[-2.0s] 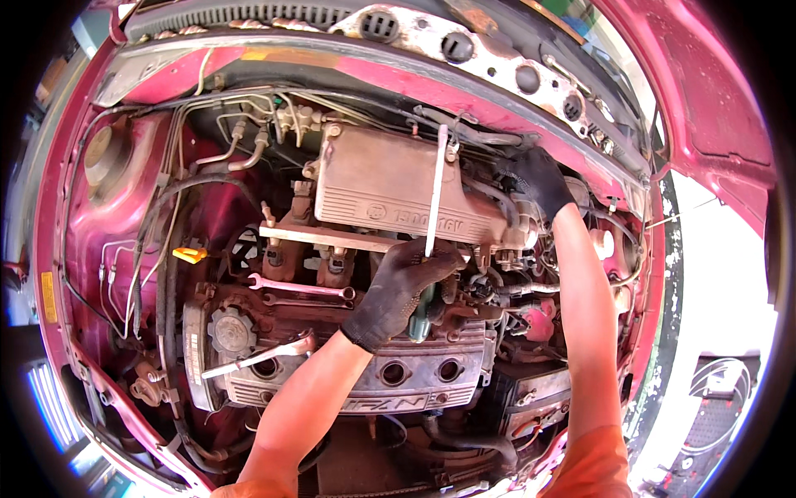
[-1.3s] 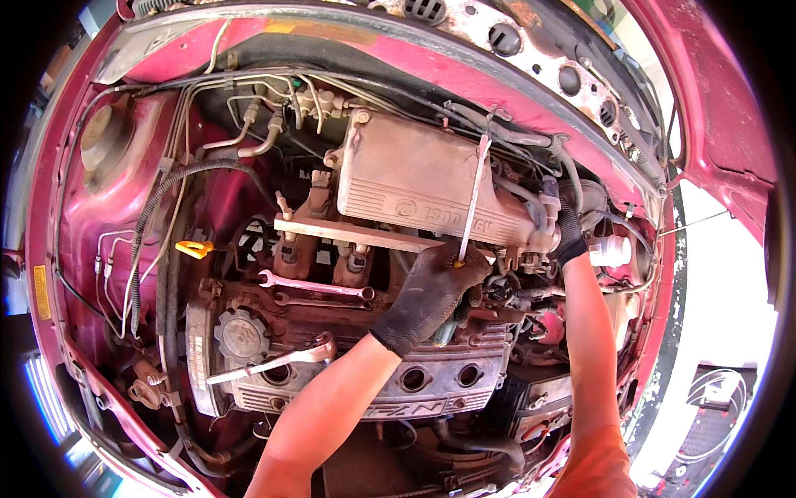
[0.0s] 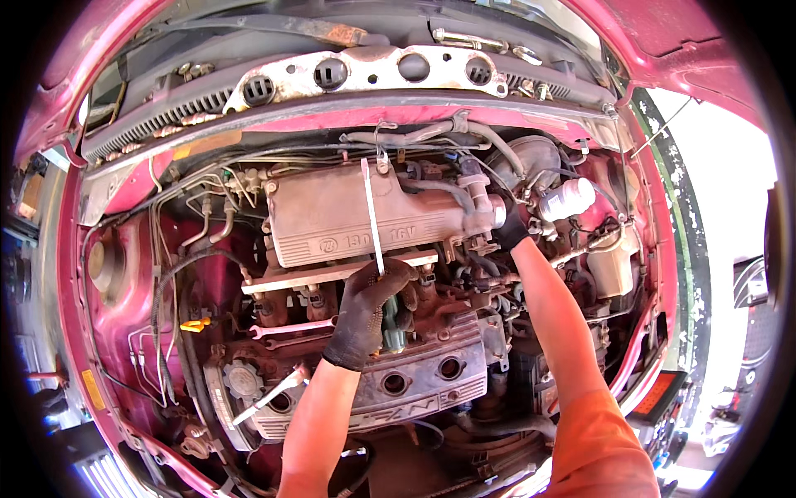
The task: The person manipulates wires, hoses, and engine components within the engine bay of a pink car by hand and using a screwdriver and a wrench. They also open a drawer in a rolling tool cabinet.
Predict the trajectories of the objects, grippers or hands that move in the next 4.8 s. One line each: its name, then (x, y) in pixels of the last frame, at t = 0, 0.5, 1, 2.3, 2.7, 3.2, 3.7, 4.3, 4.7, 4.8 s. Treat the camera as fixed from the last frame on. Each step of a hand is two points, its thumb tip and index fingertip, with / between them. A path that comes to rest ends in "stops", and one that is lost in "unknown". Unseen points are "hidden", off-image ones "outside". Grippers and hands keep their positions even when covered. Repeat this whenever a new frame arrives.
long screwdriver with green and yellow handle: (379, 258) (364, 260) (375, 260) (402, 248) (476, 153) hidden hidden hidden (474, 151) (456, 188)
left hand: (396, 275)/(406, 279) (392, 274)/(404, 279) (399, 274)/(408, 276) (417, 263)/(411, 268) (473, 160)/(462, 149) (472, 125)/(462, 115) (474, 139)/(467, 129) (448, 158)/(433, 149) (484, 160)/(459, 148) (462, 212)/(434, 201)
right hand: (463, 199)/(454, 189) (462, 205)/(455, 190) (462, 209)/(456, 188) (439, 171)/(433, 168) (437, 172)/(426, 164) (449, 173)/(431, 170) (444, 180)/(431, 167) (440, 173)/(427, 167) (431, 181)/(416, 188) (439, 190)/(428, 189)

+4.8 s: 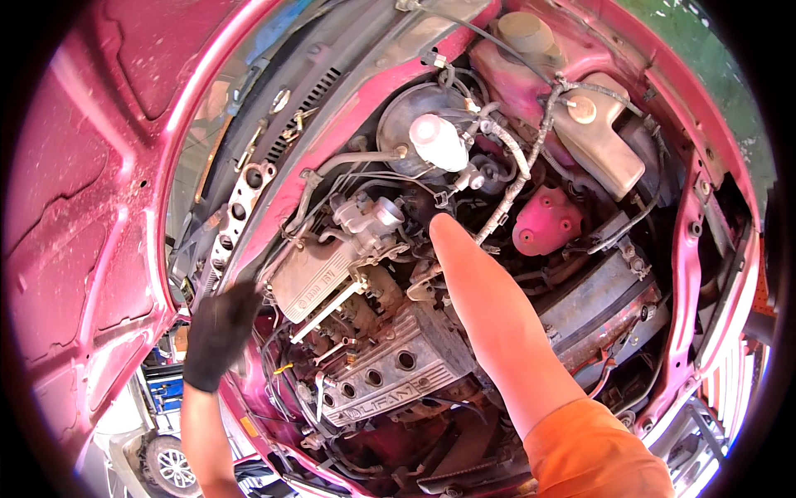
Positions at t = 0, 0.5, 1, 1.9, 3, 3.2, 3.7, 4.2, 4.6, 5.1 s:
long screwdriver with green and yellow handle: (261, 281) (290, 384) (372, 393) (374, 412) (397, 465) (413, 464) (406, 458) (409, 447) (406, 441) (371, 463)
left hand: (258, 298)/(254, 297) (285, 409)/(288, 405) (356, 419)/(360, 418) (374, 429)/(379, 426) (395, 480)/(397, 485) (405, 479)/(408, 475) (402, 474)/(403, 468) (400, 462)/(402, 463) (397, 459)/(402, 457) (383, 476)/(386, 478)
right hand: (413, 184)/(409, 188) (409, 202)/(421, 182) (391, 201)/(387, 196) (394, 221)/(388, 207) (427, 217)/(421, 193) (442, 220)/(428, 207) (468, 209)/(464, 193) (425, 272)/(429, 246) (441, 230)/(417, 234) (457, 291)/(448, 258)

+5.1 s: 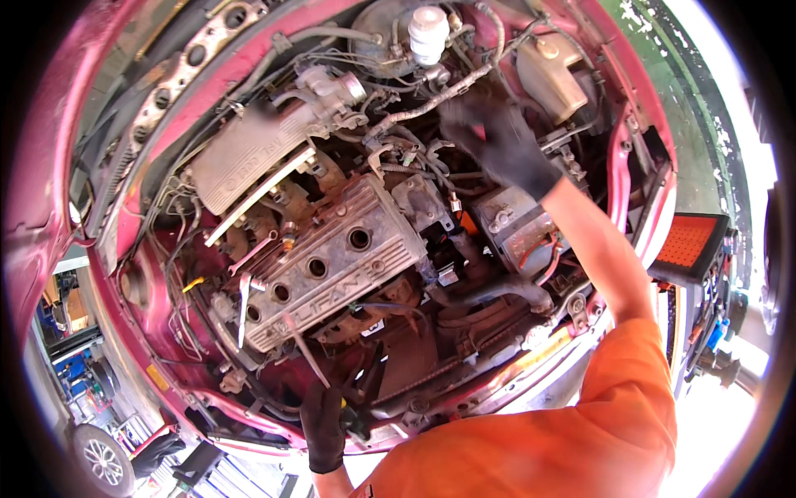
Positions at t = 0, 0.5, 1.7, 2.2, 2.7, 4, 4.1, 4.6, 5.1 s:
long screwdriver with green and yellow handle: (323, 380) (439, 438) (470, 102) (475, 191) (421, 206) (444, 172) (441, 174) (441, 172) (467, 197)
left hand: (343, 394)/(345, 397) (435, 443)/(442, 431) (437, 149)/(395, 139) (419, 177)/(411, 179) (415, 183)/(392, 159) (413, 179)/(402, 163) (409, 183)/(399, 166) (403, 186)/(397, 173) (398, 176)/(401, 172)
right hand: (444, 143)/(437, 112) (484, 459)/(477, 439) (511, 78)/(498, 68) (480, 118)/(472, 122) (391, 146)/(387, 134) (381, 140)/(363, 134) (381, 141)/(361, 136) (377, 152)/(351, 148) (425, 151)/(426, 141)

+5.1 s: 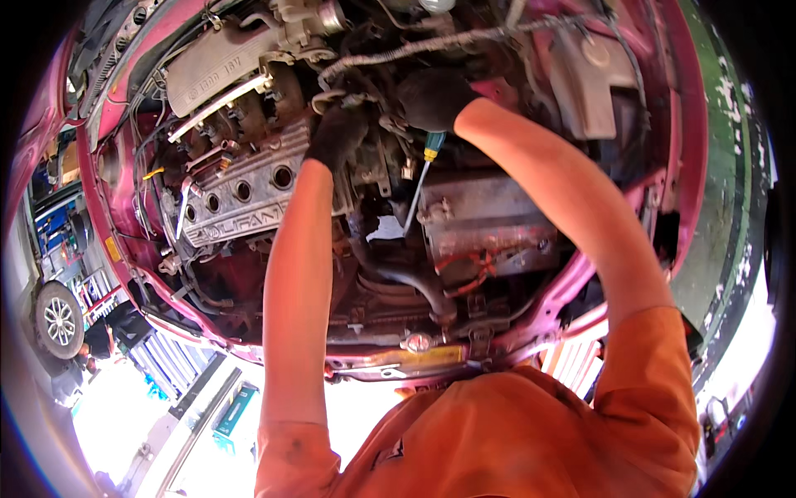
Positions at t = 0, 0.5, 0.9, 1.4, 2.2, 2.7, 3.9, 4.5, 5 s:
long screwdriver with green and yellow handle: (425, 168) (416, 164) (404, 148) (402, 145) hidden hidden hidden hidden hidden
left hand: (367, 117)/(373, 113) (352, 110)/(358, 101) (366, 108)/(372, 102) (363, 115)/(369, 110) (365, 105)/(367, 94) (365, 109)/(364, 102) (361, 114)/(365, 91) (362, 107)/(364, 75) (364, 118)/(372, 83)
right hand: (398, 103)/(406, 91) (440, 201)/(436, 164) (420, 177)/(414, 149) (400, 174)/(397, 143) (381, 203)/(394, 163) (369, 205)/(379, 172) (381, 174)/(389, 147) (386, 128)/(404, 110) (408, 155)/(417, 140)

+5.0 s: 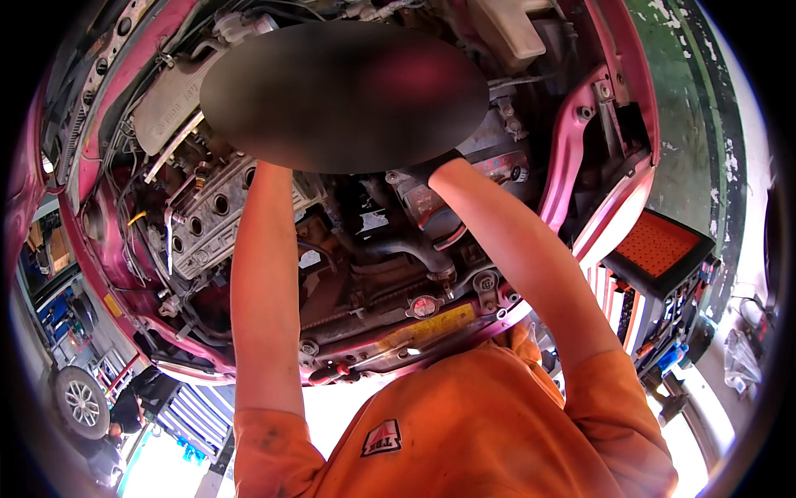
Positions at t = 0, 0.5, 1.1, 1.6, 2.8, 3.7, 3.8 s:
long screwdriver with green and yellow handle: hidden (366, 116) (362, 118) (360, 120) (371, 130) (431, 193) (431, 193)
left hand: (311, 120)/(310, 88) (310, 117)/(304, 80) (310, 119)/(308, 83) (309, 118)/(298, 83) (298, 110)/(288, 87) (310, 116)/(308, 97) (310, 118)/(308, 99)
right hand: (354, 131)/(360, 117) (384, 129)/(377, 111) (387, 125)/(378, 108) (369, 132)/(367, 121) (393, 144)/(388, 134) (391, 97)/(381, 82) (373, 89)/(364, 76)

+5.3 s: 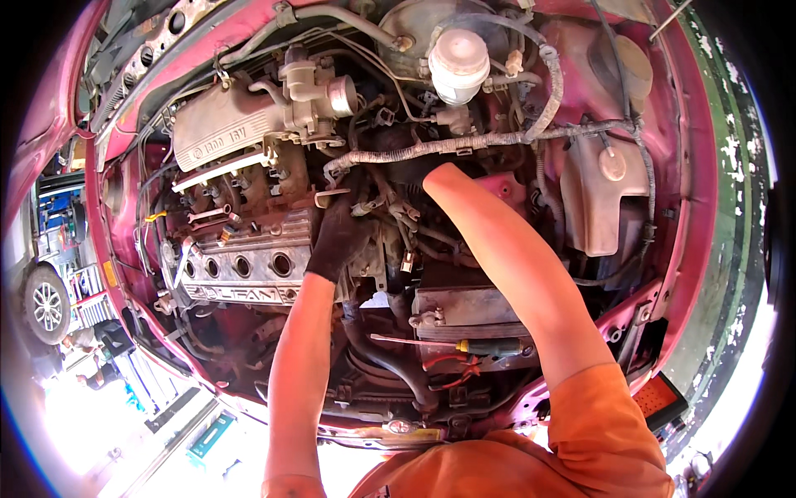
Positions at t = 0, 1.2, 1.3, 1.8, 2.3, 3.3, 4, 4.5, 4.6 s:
left hand: (368, 218)/(363, 175) (376, 217)/(372, 183) (372, 216)/(371, 178) (374, 217)/(380, 182) (378, 217)/(378, 194) (405, 368)/(410, 346) (372, 281)/(376, 250) (385, 225)/(387, 181) (387, 223)/(390, 172)
right hand: (358, 158)/(354, 147) (355, 154)/(348, 141) (355, 162)/(337, 151) (366, 163)/(341, 163) (363, 159)/(345, 155) (405, 149)/(405, 137) (390, 146)/(392, 135) (378, 147)/(379, 135) (376, 147)/(377, 135)

